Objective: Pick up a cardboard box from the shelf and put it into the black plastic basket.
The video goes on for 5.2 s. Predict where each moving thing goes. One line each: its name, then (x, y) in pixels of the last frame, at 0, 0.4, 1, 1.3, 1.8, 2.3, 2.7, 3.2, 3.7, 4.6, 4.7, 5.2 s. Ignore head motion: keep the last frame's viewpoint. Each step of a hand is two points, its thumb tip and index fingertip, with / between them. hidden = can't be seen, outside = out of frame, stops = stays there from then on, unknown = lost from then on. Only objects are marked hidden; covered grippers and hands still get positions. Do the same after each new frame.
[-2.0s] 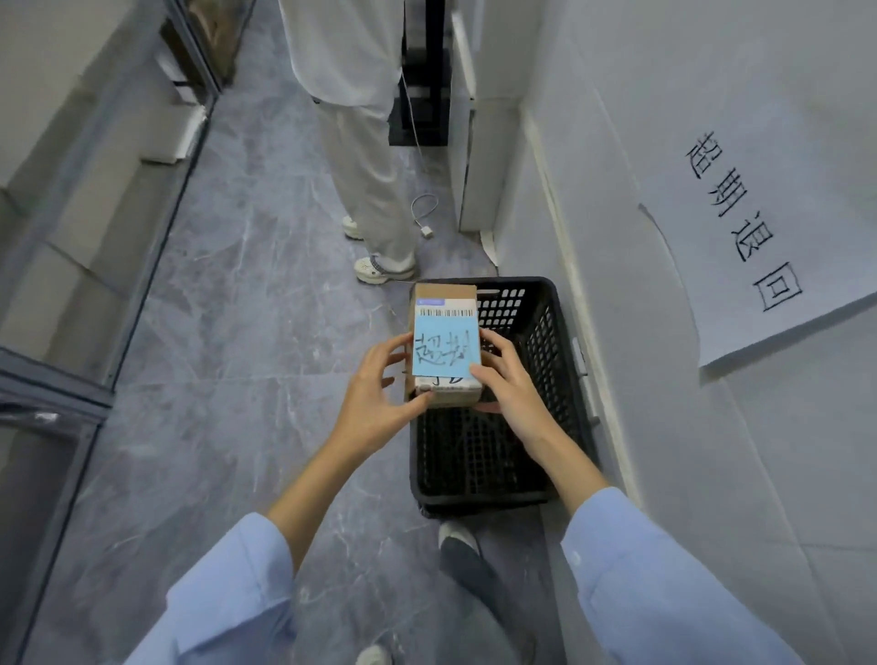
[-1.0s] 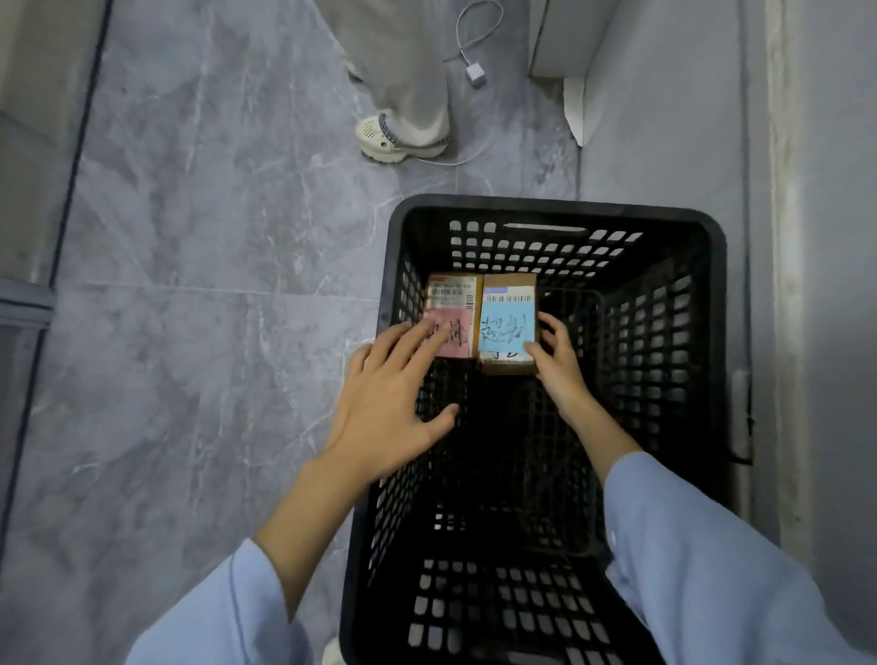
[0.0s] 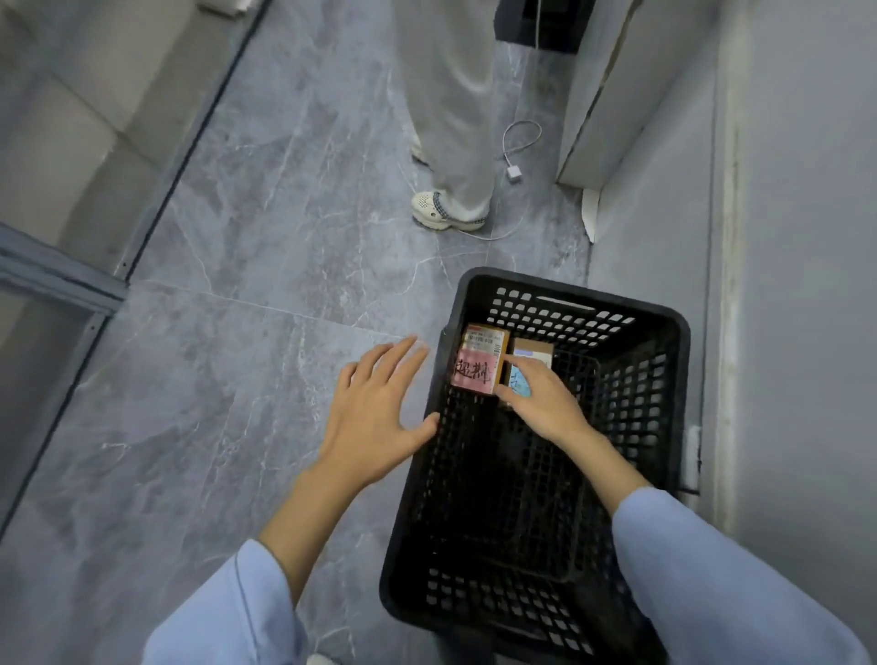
left hand: (439, 410)/(423, 347) (119, 467)/(90, 362) unknown
right hand: (495, 382)/(501, 354) (262, 377)/(268, 306) unknown

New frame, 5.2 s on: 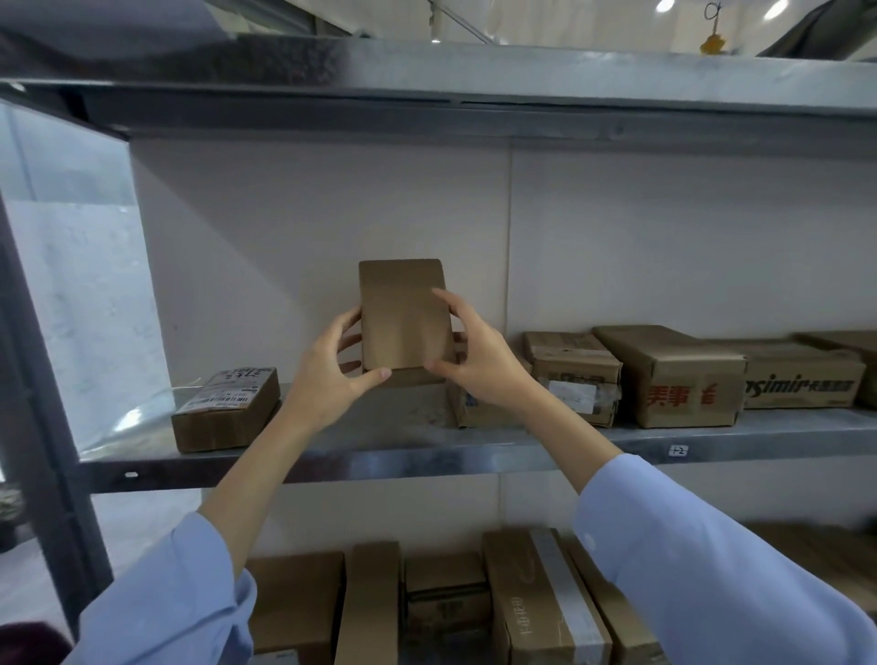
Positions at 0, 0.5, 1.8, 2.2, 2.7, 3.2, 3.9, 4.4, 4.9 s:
plain cardboard box with white shipping label: (406, 321) (408, 324) (383, 350) (386, 355) (377, 389) (368, 391) (416, 380) stops
left hand: (391, 372)/(366, 306) (402, 376)/(359, 304) (369, 364)/(336, 324) (370, 376)/(342, 324) (366, 406)/(346, 356) (361, 390)/(343, 347) (476, 373)/(456, 323) (480, 379)/(458, 347) (478, 376)/(455, 345)
right hand: (424, 362)/(434, 290) (428, 348)/(455, 274) (406, 374)/(440, 295) (401, 371)/(428, 310) (396, 398)/(412, 348) (403, 380)/(422, 326) (507, 378)/(518, 331) (500, 386)/(501, 351) (498, 377)/(502, 343)

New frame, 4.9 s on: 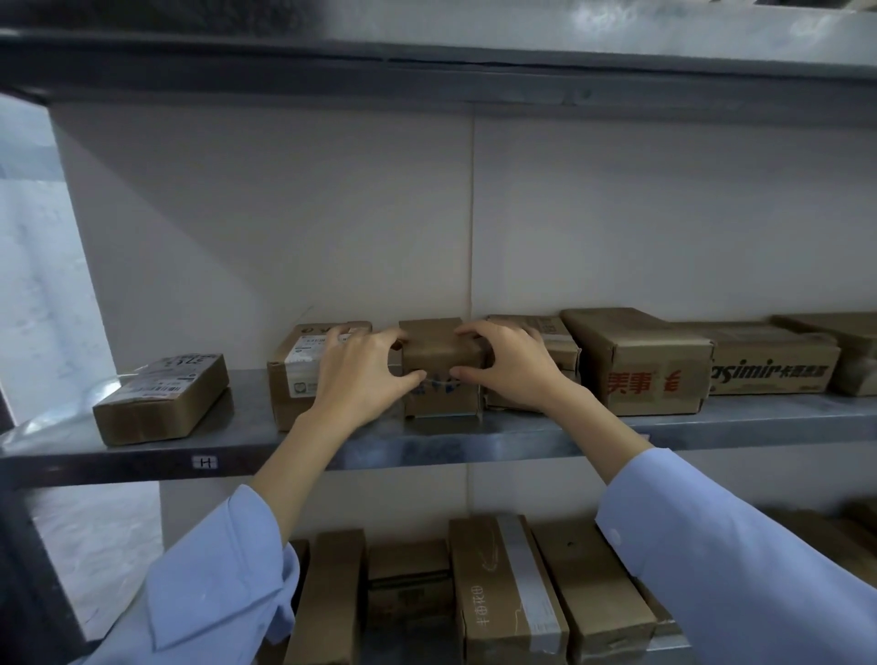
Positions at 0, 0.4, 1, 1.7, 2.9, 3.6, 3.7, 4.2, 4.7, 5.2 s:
cardboard box with blue note and barcode label: (440, 365) (443, 326) (433, 292) (435, 293) (446, 297) (451, 313) (450, 316) (427, 297) (424, 292) (443, 299)
left hand: (427, 363)/(407, 331) (428, 339)/(409, 298) (427, 332)/(382, 267) (432, 332)/(395, 272) (429, 335)/(396, 277) (417, 330)/(381, 258) (416, 334)/(381, 261) (393, 320)/(359, 273) (386, 311)/(357, 267) (383, 327)/(372, 281)
right hand: (450, 365)/(458, 328) (457, 331)/(467, 290) (458, 328)/(472, 264) (449, 324)/(479, 273) (453, 336)/(489, 271) (479, 341)/(488, 278) (481, 342)/(489, 280) (486, 321)/(508, 277) (478, 311)/(489, 270) (477, 326)/(502, 268)

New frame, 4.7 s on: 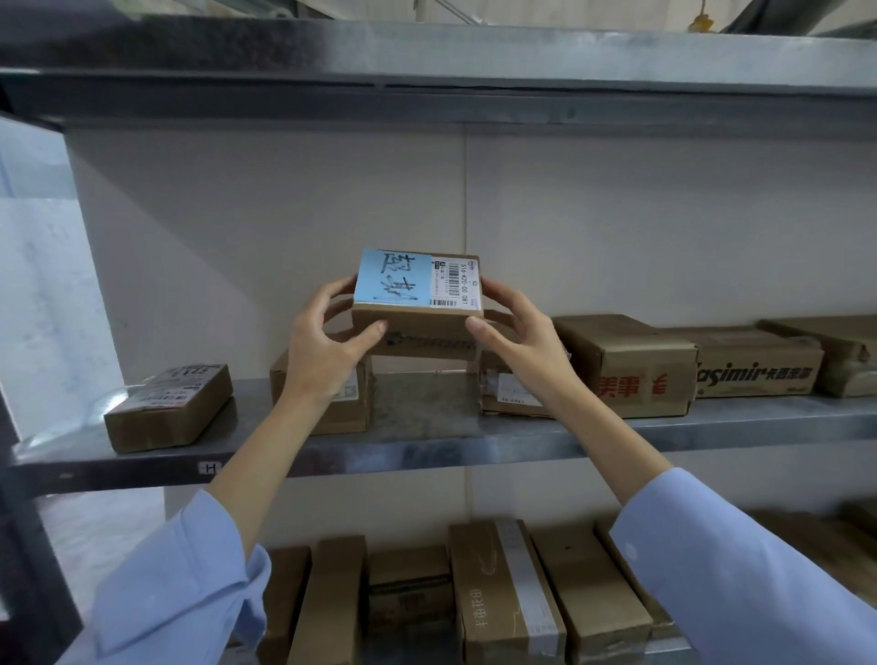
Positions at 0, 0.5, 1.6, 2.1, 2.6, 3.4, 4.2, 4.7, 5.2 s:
cardboard box with blue note and barcode label: (418, 302) (435, 308) (426, 322) (425, 312) (444, 354) outside hidden hidden hidden
left hand: (382, 320)/(355, 278) (379, 335)/(369, 291) (397, 359)/(379, 300) (407, 358)/(382, 298) (431, 399)/(390, 342) outside/(491, 575) unknown
right hand: (469, 318)/(480, 280) (470, 333)/(492, 278) (469, 332)/(500, 282) (469, 337)/(473, 304) (493, 358)/(476, 336) (633, 655)/(626, 590) unknown

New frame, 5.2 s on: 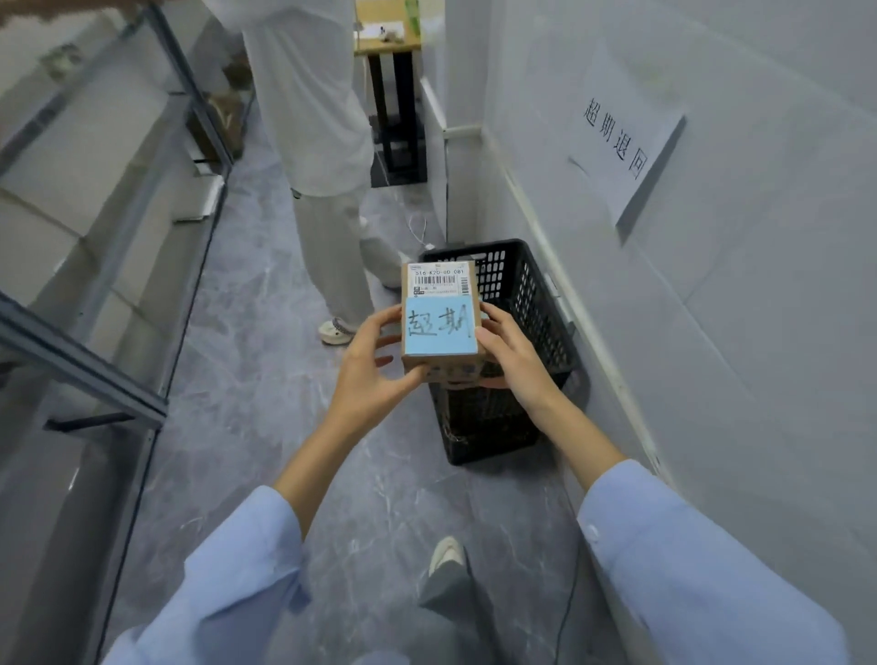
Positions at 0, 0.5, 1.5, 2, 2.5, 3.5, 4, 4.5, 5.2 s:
cardboard box with blue note and barcode label: (441, 319) (481, 256) (494, 287) (501, 294) (492, 269) hidden hidden hidden hidden
left hand: (435, 362)/(405, 306) (451, 285)/(438, 254) (462, 292)/(451, 276) (459, 296)/(448, 279) (423, 278)/(403, 270) outside unknown
right hand: (477, 326)/(479, 300) (504, 266)/(505, 253) (506, 295)/(508, 287) (508, 303)/(508, 294) (450, 282)/(449, 267) outside unknown

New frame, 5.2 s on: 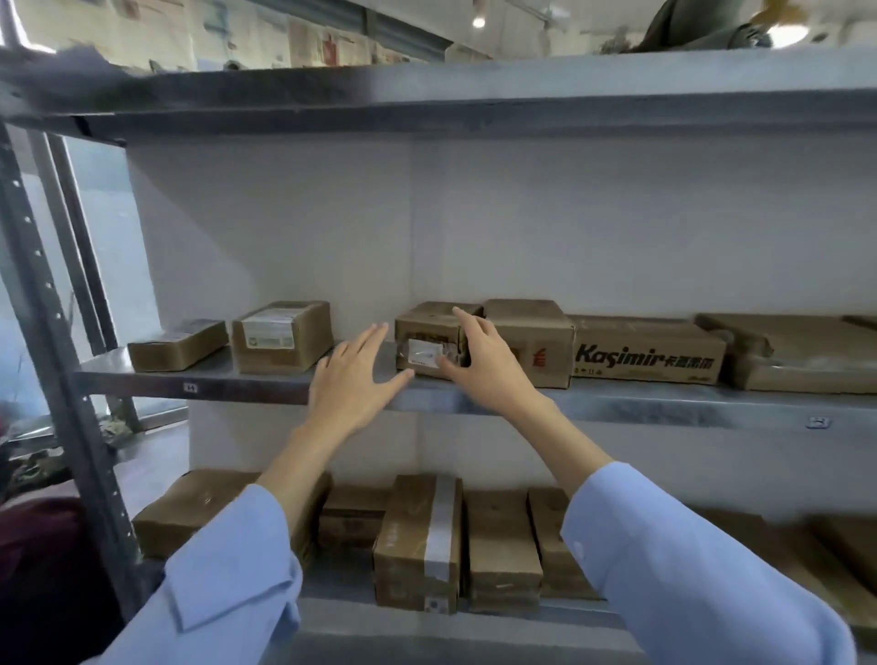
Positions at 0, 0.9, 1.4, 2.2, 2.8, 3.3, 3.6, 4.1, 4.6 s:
taped cardboard box with black printing: (432, 339) (430, 336) (430, 339) (413, 306) (416, 300) (413, 304) (415, 309) (417, 333) (418, 339)
left hand: (410, 365)/(383, 316) (414, 338)/(405, 304) (415, 342)/(406, 310) (403, 331)/(384, 290) (403, 339)/(378, 284) (401, 328)/(379, 289) (401, 325)/(383, 303) (401, 349)/(385, 306) (402, 354)/(393, 314)
right hand: (437, 354)/(457, 303) (437, 338)/(454, 310) (437, 341)/(453, 312) (422, 333)/(435, 305) (424, 334)/(454, 272) (415, 323)/(452, 285) (433, 310)/(453, 302) (435, 355)/(446, 303) (435, 349)/(448, 321)

